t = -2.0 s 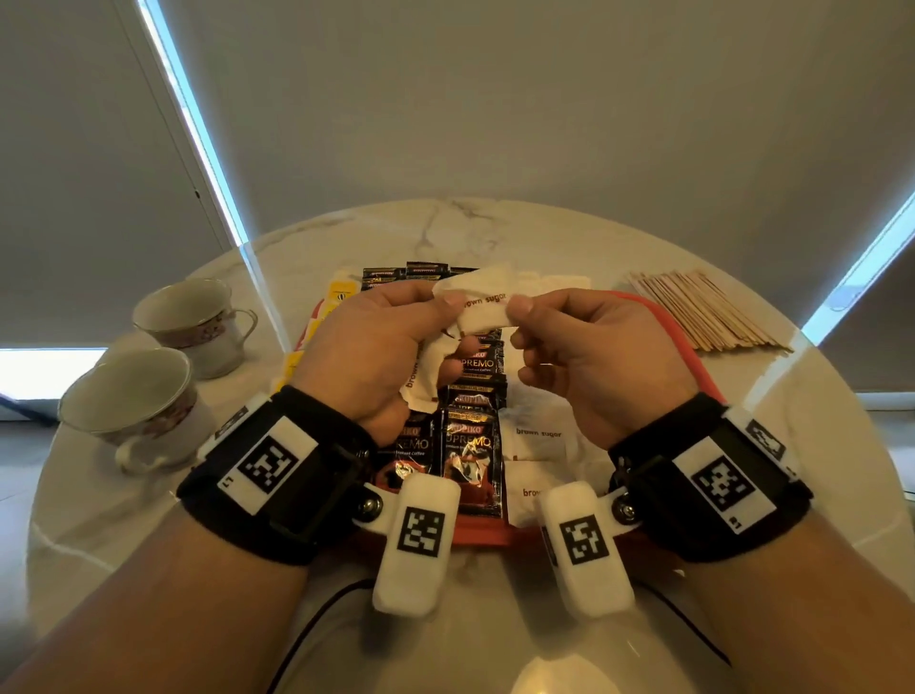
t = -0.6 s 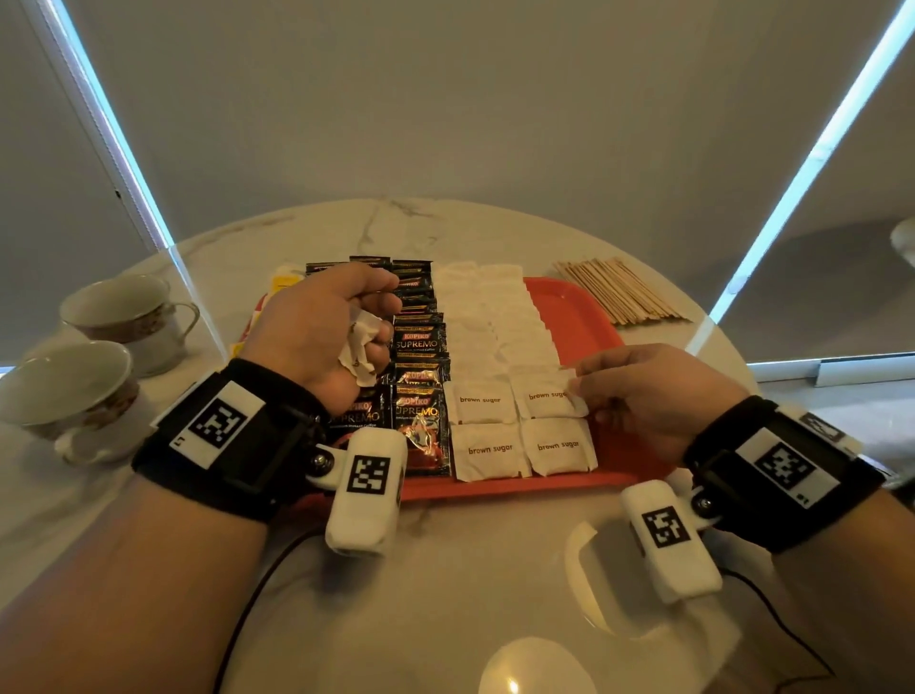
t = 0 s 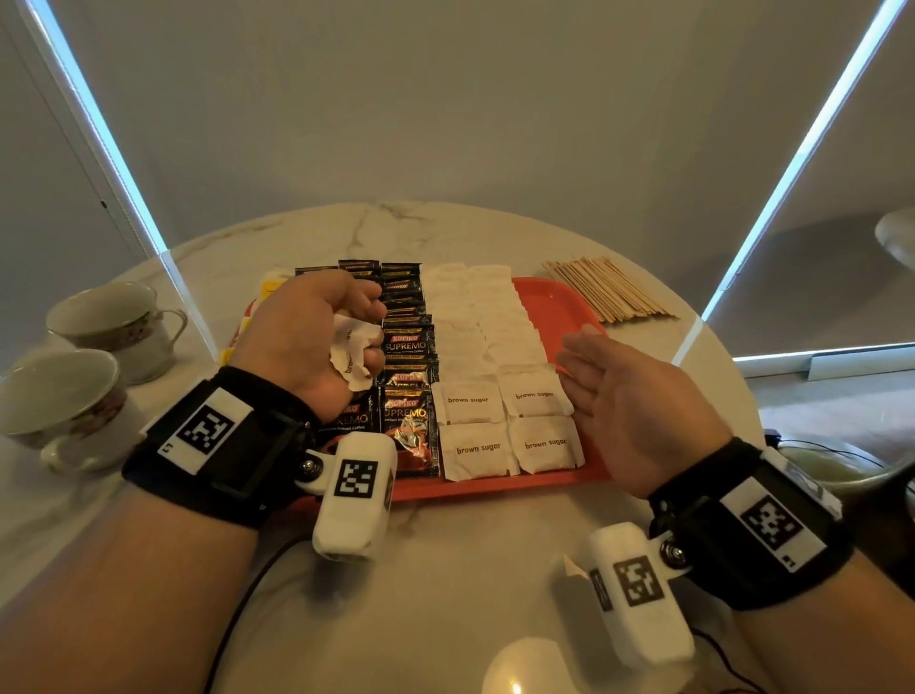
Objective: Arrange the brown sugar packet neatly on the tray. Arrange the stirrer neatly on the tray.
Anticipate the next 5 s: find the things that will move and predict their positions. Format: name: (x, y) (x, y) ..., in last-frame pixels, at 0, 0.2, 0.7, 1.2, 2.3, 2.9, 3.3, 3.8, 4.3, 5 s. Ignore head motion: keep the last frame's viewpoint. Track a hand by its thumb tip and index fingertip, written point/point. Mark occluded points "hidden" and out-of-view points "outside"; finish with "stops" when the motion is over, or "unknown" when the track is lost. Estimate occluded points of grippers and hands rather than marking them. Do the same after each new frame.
white brown sugar packet: (353, 351) (367, 352) (394, 298) (413, 297) (483, 439) (482, 450) (489, 453) (487, 450) (455, 313) (455, 313)
pile of wooden stirrers: (606, 291) (606, 291) (606, 291) (606, 291) (606, 291) (606, 291) (606, 291) (606, 291) (606, 291) (579, 292)
left hand: (365, 315)/(380, 296) (365, 337)/(372, 299) (392, 277)/(382, 260) (376, 269)/(373, 261) (448, 322)/(447, 301) (475, 463)/(500, 429) (462, 465)/(510, 444) (460, 469)/(507, 447) (471, 428)/(472, 435) (434, 336)/(419, 331)
right hand: (577, 332)/(560, 336) (568, 316)/(554, 325) (401, 306)/(411, 312) (426, 285)/(437, 301) (500, 433)/(503, 427) (538, 388)/(527, 392) (575, 330)/(556, 344) (568, 293)/(545, 325) (581, 226)/(585, 234) (557, 274)/(587, 273)

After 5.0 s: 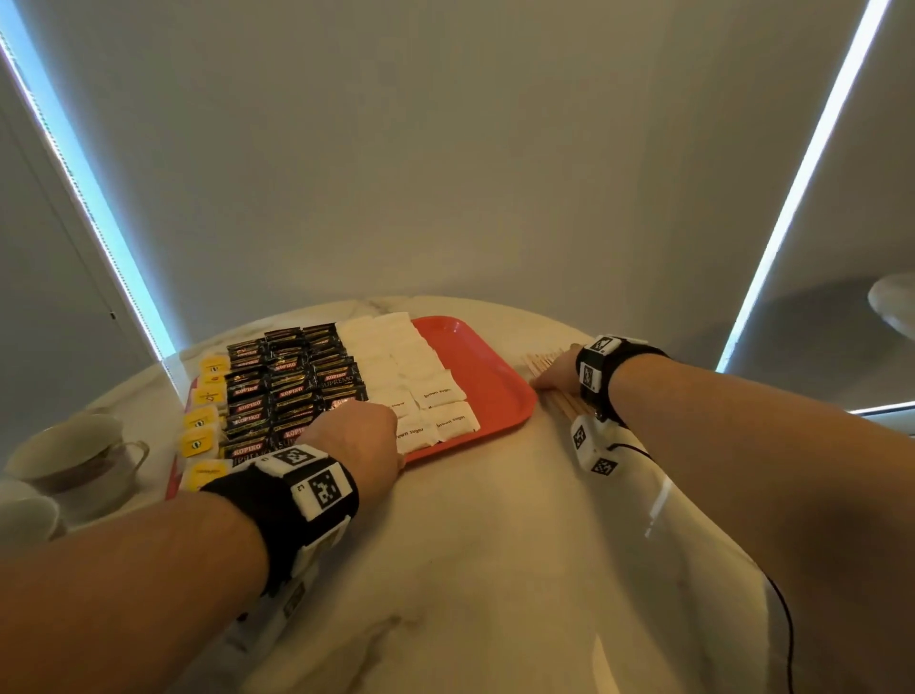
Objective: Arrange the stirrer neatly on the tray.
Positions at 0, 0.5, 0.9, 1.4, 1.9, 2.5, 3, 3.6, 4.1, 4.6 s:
pile of wooden stirrers: (558, 386) (570, 438) (388, 635) (346, 676) (381, 660) stops
bundle of wooden stirrers: hidden hidden hidden hidden (299, 615) (317, 490) (315, 429) (309, 338) (358, 310) (311, 389)
left hand: (399, 450)/(386, 443) (370, 428)/(369, 430) (368, 478)/(375, 476) (347, 532)/(371, 520) (229, 464)/(255, 465) (227, 434)/(273, 410) (232, 324)/(310, 328) (269, 337)/(329, 421) (243, 309)/(303, 378) (119, 194)/(232, 228)
right hand: (530, 373)/(564, 367) (547, 448)/(564, 391) outside/(350, 595) outside/(310, 605) (265, 674)/(306, 591) (241, 483)/(271, 500) (256, 319)/(283, 368) (295, 227)/(317, 287) (364, 185)/(366, 251) (232, 339)/(255, 369)

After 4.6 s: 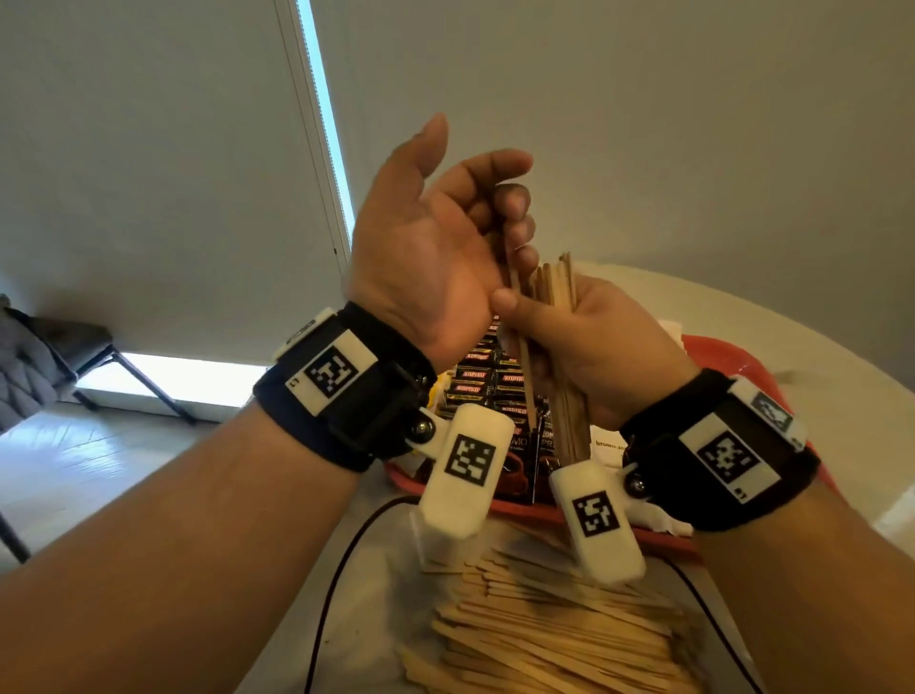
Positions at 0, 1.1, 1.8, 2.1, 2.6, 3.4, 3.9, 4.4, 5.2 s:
bundle of wooden stirrers: (562, 358) (599, 288) (528, 287) (548, 265) (577, 268) (610, 300) (638, 325) (715, 367) (777, 479)
left hand: (448, 141)/(527, 181) (510, 275)/(579, 341) (549, 186)/(541, 263) (615, 217)/(580, 251) (649, 272)/(630, 260) (668, 277)/(677, 244) (664, 121)/(656, 195) (691, 238)/(697, 277) (750, 464)/(736, 459)
right hand: (498, 295)/(508, 326) (543, 263)/(568, 300) (536, 302)/(496, 335) (614, 228)/(526, 257) (569, 276)/(559, 280) (577, 327)/(580, 317) (644, 310)/(610, 351) (699, 385)/(707, 371) (759, 489)/(790, 502)

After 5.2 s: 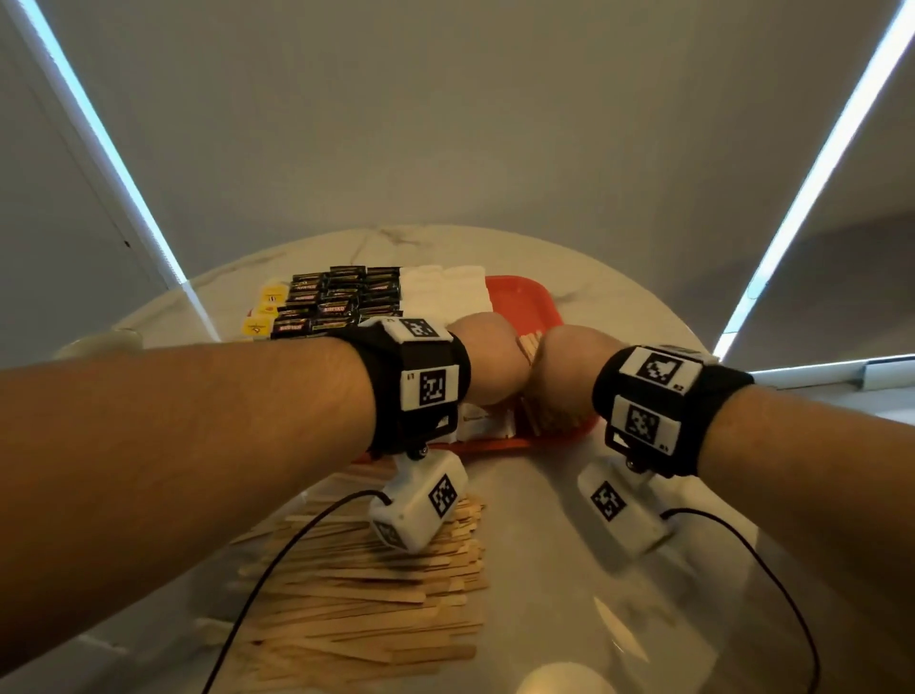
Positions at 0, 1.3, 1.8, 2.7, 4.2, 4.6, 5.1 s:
bundle of wooden stirrers: (532, 375) (550, 387) (547, 388) (528, 377) stops
bundle of wooden stirrers: hidden hidden hidden hidden (287, 351) (171, 192) (190, 284)
left hand: (518, 369)/(515, 369) (525, 414)/(551, 384) (522, 409)/(540, 384) (373, 468)/(380, 457) (185, 230)/(239, 221) (169, 279)/(291, 299) (68, 216)/(233, 255)
right hand: (530, 388)/(547, 392) (553, 319)/(521, 328) (546, 324)/(501, 334) (385, 557)/(369, 480) (209, 356)/(262, 398) (44, 186)/(153, 253) (173, 347)/(197, 347)

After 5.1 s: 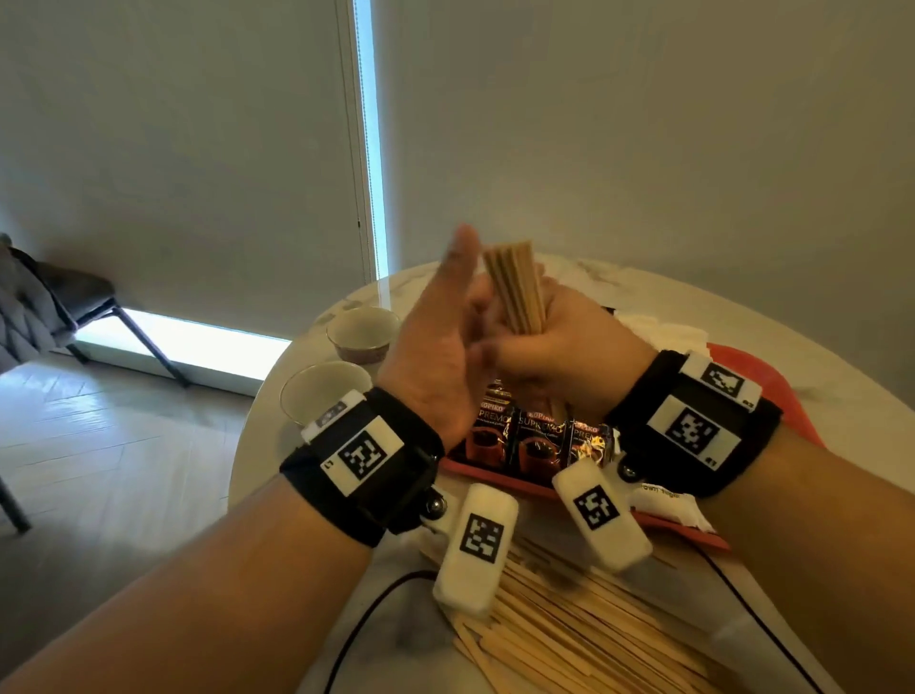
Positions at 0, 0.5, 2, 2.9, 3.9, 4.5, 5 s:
bundle of wooden stirrers: (520, 303) (474, 272) (576, 331) (548, 311) (777, 374) (743, 396) (757, 398)
left hand: (492, 232)/(548, 282) (469, 183)/(488, 257) (563, 263)/(559, 232) (635, 224)/(626, 304) (749, 328)/(730, 335) (750, 360)/(741, 370) (746, 370)/(736, 369)
right hand: (478, 353)/(495, 358) (586, 267)/(532, 325) (575, 292)/(587, 308) (592, 273)/(522, 315) (775, 369)/(781, 389) (754, 361)/(752, 363) (778, 378)/(785, 379)

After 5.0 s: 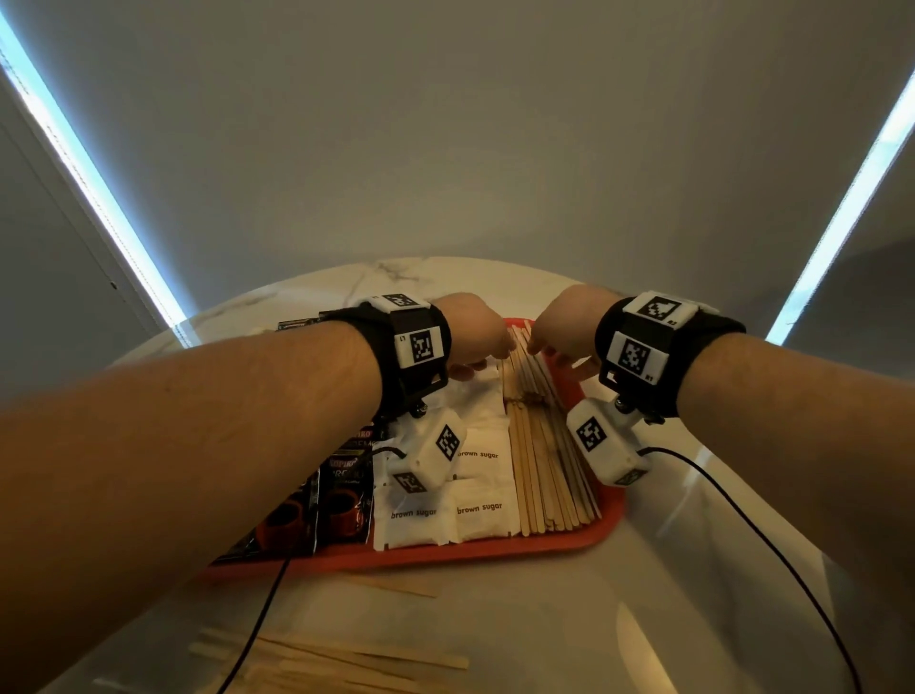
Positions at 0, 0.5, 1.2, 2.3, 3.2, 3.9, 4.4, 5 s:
pile of wooden stirrers: (329, 667) (329, 667) (329, 667) (329, 667) outside outside outside outside
bundle of wooden stirrers: hidden hidden hidden hidden hidden (226, 661) (223, 584) (213, 545)
left hand: (503, 344)/(503, 343) (507, 366)/(501, 363) (513, 364)/(520, 353) (506, 367)/(501, 358) outside/(272, 632) outside/(173, 620) (92, 543)/(120, 452) (100, 462)/(134, 404)
right hand: (533, 343)/(536, 343) (529, 352)/(536, 358) (561, 416)/(530, 358) (539, 361)/(523, 348) outside/(389, 665) outside/(260, 653) (181, 592)/(191, 590) (102, 544)/(157, 551)

